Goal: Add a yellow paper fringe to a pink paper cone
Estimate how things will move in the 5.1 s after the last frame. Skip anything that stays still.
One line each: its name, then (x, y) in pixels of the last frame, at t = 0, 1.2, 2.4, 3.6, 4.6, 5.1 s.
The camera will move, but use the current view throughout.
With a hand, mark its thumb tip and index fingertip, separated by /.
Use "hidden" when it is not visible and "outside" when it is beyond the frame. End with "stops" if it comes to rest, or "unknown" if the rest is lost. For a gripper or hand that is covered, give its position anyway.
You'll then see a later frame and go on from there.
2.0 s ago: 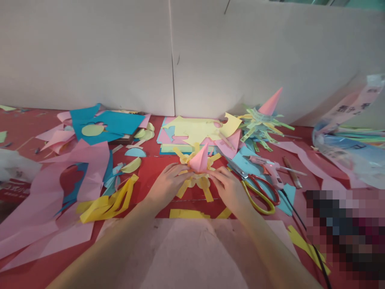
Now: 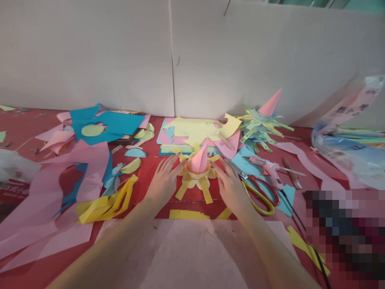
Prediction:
left hand: (170, 174)/(186, 162) (175, 178)/(187, 161) (174, 177)/(189, 165) (194, 185)/(197, 186) (167, 162)/(171, 169) (160, 164)/(156, 150)
right hand: (222, 176)/(210, 161) (216, 174)/(210, 161) (219, 176)/(210, 169) (200, 195)/(193, 179) (218, 174)/(212, 172) (223, 171)/(218, 167)

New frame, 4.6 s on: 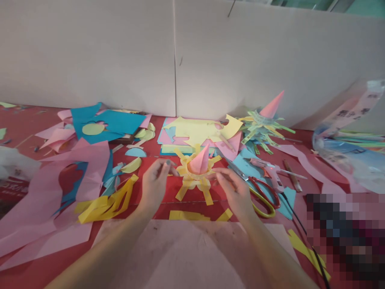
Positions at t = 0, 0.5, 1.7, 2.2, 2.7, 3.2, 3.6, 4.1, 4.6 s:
pink paper cone with yellow fringe: (199, 166) (199, 166) (200, 167) (200, 167) (200, 167) (205, 168) (202, 149) (201, 147) (188, 141)
left hand: (168, 162)/(172, 169) (161, 165)/(157, 150) (178, 178)/(192, 173) (179, 180)/(194, 176) (181, 179)/(194, 173) (210, 150)/(209, 145) (190, 121)/(188, 123) (180, 108)/(181, 112) (163, 107)/(164, 111)
right hand: (219, 175)/(214, 173) (224, 172)/(219, 168) (220, 180)/(207, 170) (219, 180)/(205, 173) (220, 179)/(207, 172) (233, 175)/(223, 168) (242, 167)/(240, 161) (216, 173)/(209, 177) (214, 180)/(215, 197)

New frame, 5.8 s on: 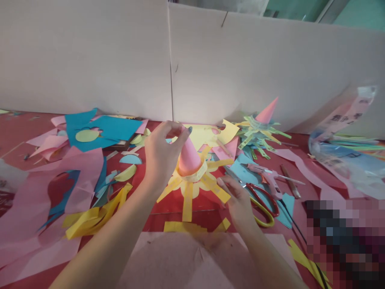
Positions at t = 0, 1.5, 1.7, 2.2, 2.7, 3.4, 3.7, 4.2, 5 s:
pink paper cone with yellow fringe: (190, 165) (187, 158) (190, 160) (192, 160) (189, 147) (180, 156) (191, 160) (201, 179) (201, 179)
left hand: (187, 131)/(186, 134) (174, 121)/(172, 126) (180, 126)/(179, 130) (183, 127)/(182, 132) (161, 117)/(163, 117) (168, 122)/(173, 117) (184, 130)/(188, 129) (206, 151)/(208, 154) (183, 180)/(181, 180)
right hand: (218, 181)/(216, 186) (208, 191)/(212, 194) (200, 197)/(211, 204) (203, 193)/(210, 210) (231, 174)/(227, 184) (246, 170)/(243, 176) (242, 170)/(237, 179) (233, 174)/(231, 177) (216, 180)/(212, 177)

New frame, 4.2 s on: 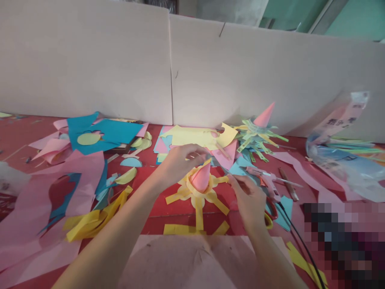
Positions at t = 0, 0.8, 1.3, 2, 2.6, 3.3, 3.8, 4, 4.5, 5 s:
pink paper cone with yellow fringe: (200, 182) (200, 182) (200, 182) (200, 182) (200, 183) (199, 165) (167, 137) (174, 147) (188, 133) (204, 128)
left hand: (204, 155)/(207, 157) (183, 183)/(181, 183) (184, 182)/(181, 184) (184, 182)/(182, 184) (194, 156)/(193, 161) (189, 144)/(188, 148) (156, 113)/(159, 112) (170, 123)/(171, 122) (192, 110)/(188, 111) (208, 107)/(206, 107)
right hand: (231, 177)/(229, 180) (215, 183)/(211, 180) (215, 183)/(211, 179) (215, 183)/(210, 178) (231, 176)/(226, 180) (257, 170)/(250, 174) (255, 171)/(247, 174) (249, 172)/(244, 174) (244, 172)/(241, 179) (242, 173)/(236, 179)

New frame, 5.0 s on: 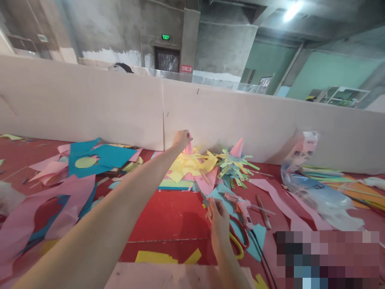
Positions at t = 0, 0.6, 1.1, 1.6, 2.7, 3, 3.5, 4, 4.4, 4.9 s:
pink paper cone with yellow fringe: (188, 156) (194, 161) (192, 158) stops
left hand: (191, 140)/(190, 140) (197, 147)/(194, 143) (204, 173)/(201, 173) (187, 187)/(190, 189) (109, 194)/(114, 194) (128, 190)/(130, 188) (173, 184)/(174, 178) (163, 181)/(165, 177) (166, 181)/(167, 175) (167, 182)/(169, 179)
right hand: (212, 198)/(210, 204) (210, 198)/(207, 208) (219, 196)/(213, 199) (218, 196)/(213, 201) (199, 203)/(195, 208) (194, 203)/(192, 213) (189, 209)/(184, 210) (171, 184)/(166, 178) (170, 177)/(168, 175) (177, 171)/(177, 171)

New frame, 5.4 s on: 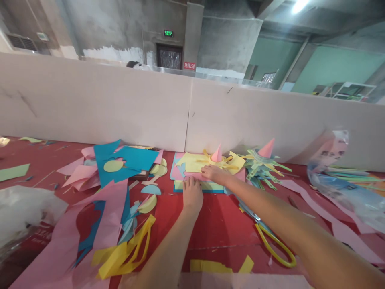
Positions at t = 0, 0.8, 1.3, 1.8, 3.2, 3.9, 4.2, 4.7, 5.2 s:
left hand: (199, 185)/(199, 180) (198, 185)/(199, 181) (176, 178)/(176, 170) (178, 181)/(176, 174) (181, 181)/(184, 175) (180, 182)/(183, 174) stops
right hand: (204, 174)/(203, 176) (207, 175)/(205, 178) (223, 188)/(227, 188) (196, 183)/(191, 181) (189, 177)/(189, 169) (188, 171)/(189, 166) (189, 170)/(189, 165) (191, 170)/(188, 165) (151, 200)/(153, 179)

